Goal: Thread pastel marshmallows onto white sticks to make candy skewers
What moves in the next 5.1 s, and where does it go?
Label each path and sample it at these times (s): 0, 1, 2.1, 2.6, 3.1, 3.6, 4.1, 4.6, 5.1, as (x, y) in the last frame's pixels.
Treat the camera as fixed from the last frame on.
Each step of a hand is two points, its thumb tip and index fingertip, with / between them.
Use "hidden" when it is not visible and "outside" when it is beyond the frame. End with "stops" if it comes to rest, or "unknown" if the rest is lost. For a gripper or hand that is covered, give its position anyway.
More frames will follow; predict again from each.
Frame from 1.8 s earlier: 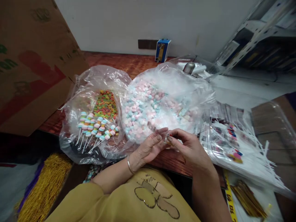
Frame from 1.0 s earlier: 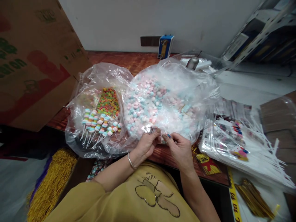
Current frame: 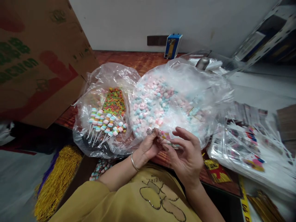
clear printed candy sleeve: (158, 134) (51, 159) (123, 129) (129, 129) (131, 130) (131, 129) (133, 128) (137, 126) (142, 124)
pastel marshmallow skewer: hidden hidden (148, 138) (155, 141) (158, 142) (158, 142) (158, 140) (158, 137) (153, 135)
left hand: (158, 129)/(157, 135) (41, 157)/(54, 158) (120, 126)/(122, 130) (126, 126)/(128, 129) (129, 127)/(131, 130) (129, 126)/(131, 130) (132, 125)/(132, 127) (137, 123)/(136, 126) (146, 118)/(146, 116)
right hand: (167, 144)/(170, 141) (92, 135)/(95, 138) (168, 154)/(160, 145) (172, 157)/(164, 152) (174, 159)/(167, 153) (174, 159)/(166, 154) (175, 159)/(170, 152) (178, 159)/(172, 150) (168, 154)/(165, 152)

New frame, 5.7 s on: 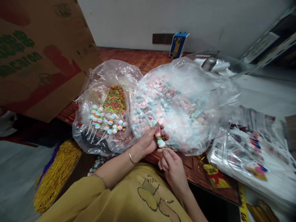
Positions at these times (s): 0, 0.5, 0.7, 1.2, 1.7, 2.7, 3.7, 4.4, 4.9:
clear printed candy sleeve: (152, 122) (150, 125) (150, 125) (156, 125) (156, 126) (158, 129) (173, 125) (176, 124) (167, 128)
pastel marshmallow skewer: (157, 133) (158, 134) (157, 135) (160, 132) (158, 132) (160, 134) (173, 127) (176, 126) (167, 129)
left hand: (160, 123)/(163, 129) (156, 118)/(158, 117) (156, 117)/(160, 119) (167, 125)/(166, 129) (162, 119)/(164, 122) (166, 119)/(162, 125) (172, 139)/(166, 133) (175, 146)/(172, 144) (175, 141)/(170, 141)
right hand: (165, 149)/(159, 151) (168, 153)/(166, 148) (166, 154)/(164, 152) (165, 148)/(167, 146) (165, 151)/(161, 152) (163, 151)/(162, 148) (171, 148)/(167, 152) (174, 147)/(169, 149) (173, 148)/(168, 148)

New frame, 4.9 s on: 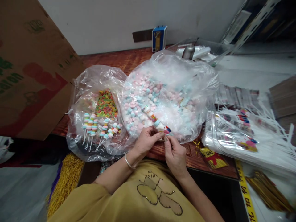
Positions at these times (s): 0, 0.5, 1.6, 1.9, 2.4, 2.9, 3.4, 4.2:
clear printed candy sleeve: (156, 121) (159, 117) (156, 120) (156, 120) (158, 125) (148, 125) (150, 129) (165, 142)
pastel marshmallow skewer: (157, 123) (159, 119) (157, 122) (157, 121) (159, 126) (148, 125) (150, 129) (164, 141)
left hand: (165, 132)/(161, 134) (164, 132)/(163, 133) (161, 131)/(162, 134) (164, 133)/(164, 135) (166, 144)/(169, 140) (158, 136)/(157, 136) (157, 140)/(155, 136) (149, 141)/(155, 142)
right hand: (166, 140)/(161, 141) (163, 141)/(159, 144) (164, 144)/(162, 143) (165, 141)/(164, 140) (164, 141)/(163, 141) (190, 156)/(187, 157) (187, 142)/(185, 140) (192, 151)/(191, 151)

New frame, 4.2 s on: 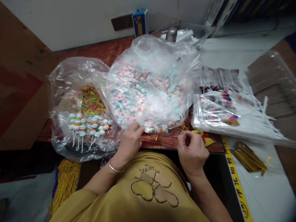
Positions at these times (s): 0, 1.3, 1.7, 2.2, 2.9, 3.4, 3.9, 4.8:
clear printed candy sleeve: (155, 129) (159, 116) (169, 140) (148, 129) (142, 127) (66, 168) hidden hidden
pastel marshmallow skewer: (154, 129) (159, 118) (168, 139) (149, 128) (142, 130) (66, 168) hidden hidden
gold twist tie: (185, 133) (155, 128) (154, 131) (154, 124) (142, 142) hidden hidden hidden
left hand: (140, 131)/(146, 131) (156, 127)/(155, 128) (153, 131)/(153, 133) (144, 151)/(150, 151) (136, 130)/(146, 131) outside/(12, 198) unknown
right hand: (181, 133)/(180, 134) (158, 128)/(157, 125) (155, 135)/(156, 135) (157, 127)/(156, 131) (146, 137)/(146, 142) (72, 166)/(65, 170) (115, 167)/(117, 163) (221, 105)/(218, 107)

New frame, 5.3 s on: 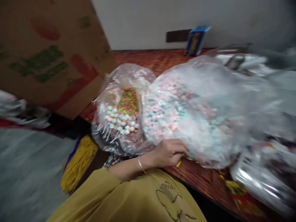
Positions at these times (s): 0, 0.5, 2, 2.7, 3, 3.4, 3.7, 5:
clear printed candy sleeve: (233, 154) (179, 140) (182, 122) (168, 126) (167, 128) (167, 128) (168, 130) (80, 139)
clear printed candy sleeve: hidden (188, 156) (164, 162) stops
left hand: (178, 153)/(189, 161) (175, 134)/(177, 132) (175, 121)/(174, 122) (167, 120)/(163, 126) (168, 124)/(165, 128) (160, 122)/(161, 128) unknown

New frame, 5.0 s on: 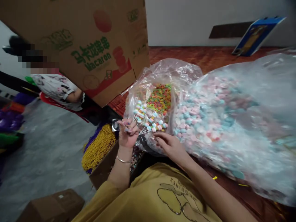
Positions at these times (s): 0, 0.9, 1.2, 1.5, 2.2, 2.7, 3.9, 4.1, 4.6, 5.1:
clear printed candy sleeve: (123, 125) (135, 125) (156, 121) (173, 125) (198, 132) (212, 138) (230, 140) (222, 139) (227, 141) (240, 143)
pastel marshmallow skewer: (159, 128) (152, 108) (180, 136) (199, 143) (211, 148) (215, 150) (225, 144) (219, 142) (226, 143) (238, 146)
left hand: (123, 120)/(127, 127) (128, 119)/(132, 125) (152, 117)/(154, 123) (172, 119)/(171, 125) (203, 124)/(197, 127) (223, 129)/(210, 131) (247, 147)/(239, 141) (230, 127)/(223, 125) (260, 154)/(247, 150) (269, 172)/(270, 174)
right hand: (157, 138)/(153, 137) (156, 122)/(156, 126) (205, 162)/(196, 153) (239, 183)/(225, 167) (238, 181)/(226, 177) (226, 181)/(222, 169) (236, 173)/(223, 171) (235, 175)/(225, 167) (233, 171)/(224, 174) (246, 175)/(232, 170)

